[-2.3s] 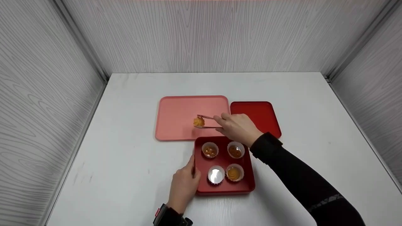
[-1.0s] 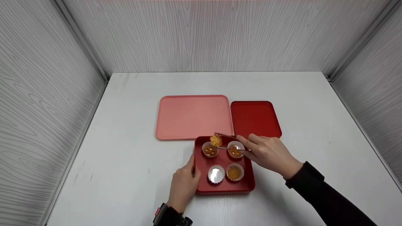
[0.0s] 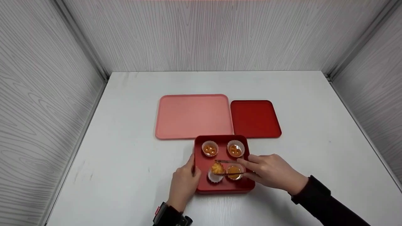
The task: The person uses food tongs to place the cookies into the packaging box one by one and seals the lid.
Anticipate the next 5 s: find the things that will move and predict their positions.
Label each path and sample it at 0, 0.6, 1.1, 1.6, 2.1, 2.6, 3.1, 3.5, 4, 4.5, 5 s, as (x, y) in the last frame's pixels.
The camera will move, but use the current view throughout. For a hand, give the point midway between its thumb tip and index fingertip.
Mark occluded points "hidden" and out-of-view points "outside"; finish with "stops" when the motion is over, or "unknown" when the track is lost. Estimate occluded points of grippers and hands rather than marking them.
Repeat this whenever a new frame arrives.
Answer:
metal food tongs: (237, 168) (236, 170) (235, 170) (235, 171) (234, 172) (236, 172) (237, 173) (238, 175) (238, 173) (242, 175) (242, 174)
yellow swirl cookie: (217, 168) (216, 171) (216, 171) (215, 171) (215, 173) (218, 173) (219, 173) (219, 176) (222, 173) (222, 175) (222, 178)
silver foil baking cup: (215, 175) (215, 175) (217, 175) (216, 176) (216, 177) (219, 177) (219, 179) (221, 179) stops
right hand: (238, 167) (235, 169) (234, 170) (233, 171) (234, 173) (235, 173) (237, 173) (238, 176) (239, 172) stops

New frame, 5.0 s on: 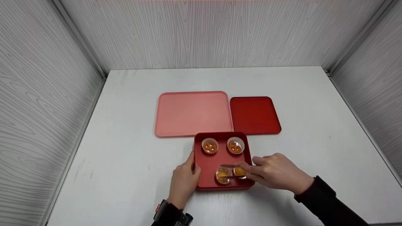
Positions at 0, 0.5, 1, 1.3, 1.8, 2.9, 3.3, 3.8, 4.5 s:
metal food tongs: (242, 171) (248, 157) (270, 139) (275, 146) (273, 153) (268, 154) (269, 162) stops
right hand: (242, 168) (247, 156) (269, 139) (277, 146) (274, 151) (264, 157) (271, 139) (270, 130) (273, 129)

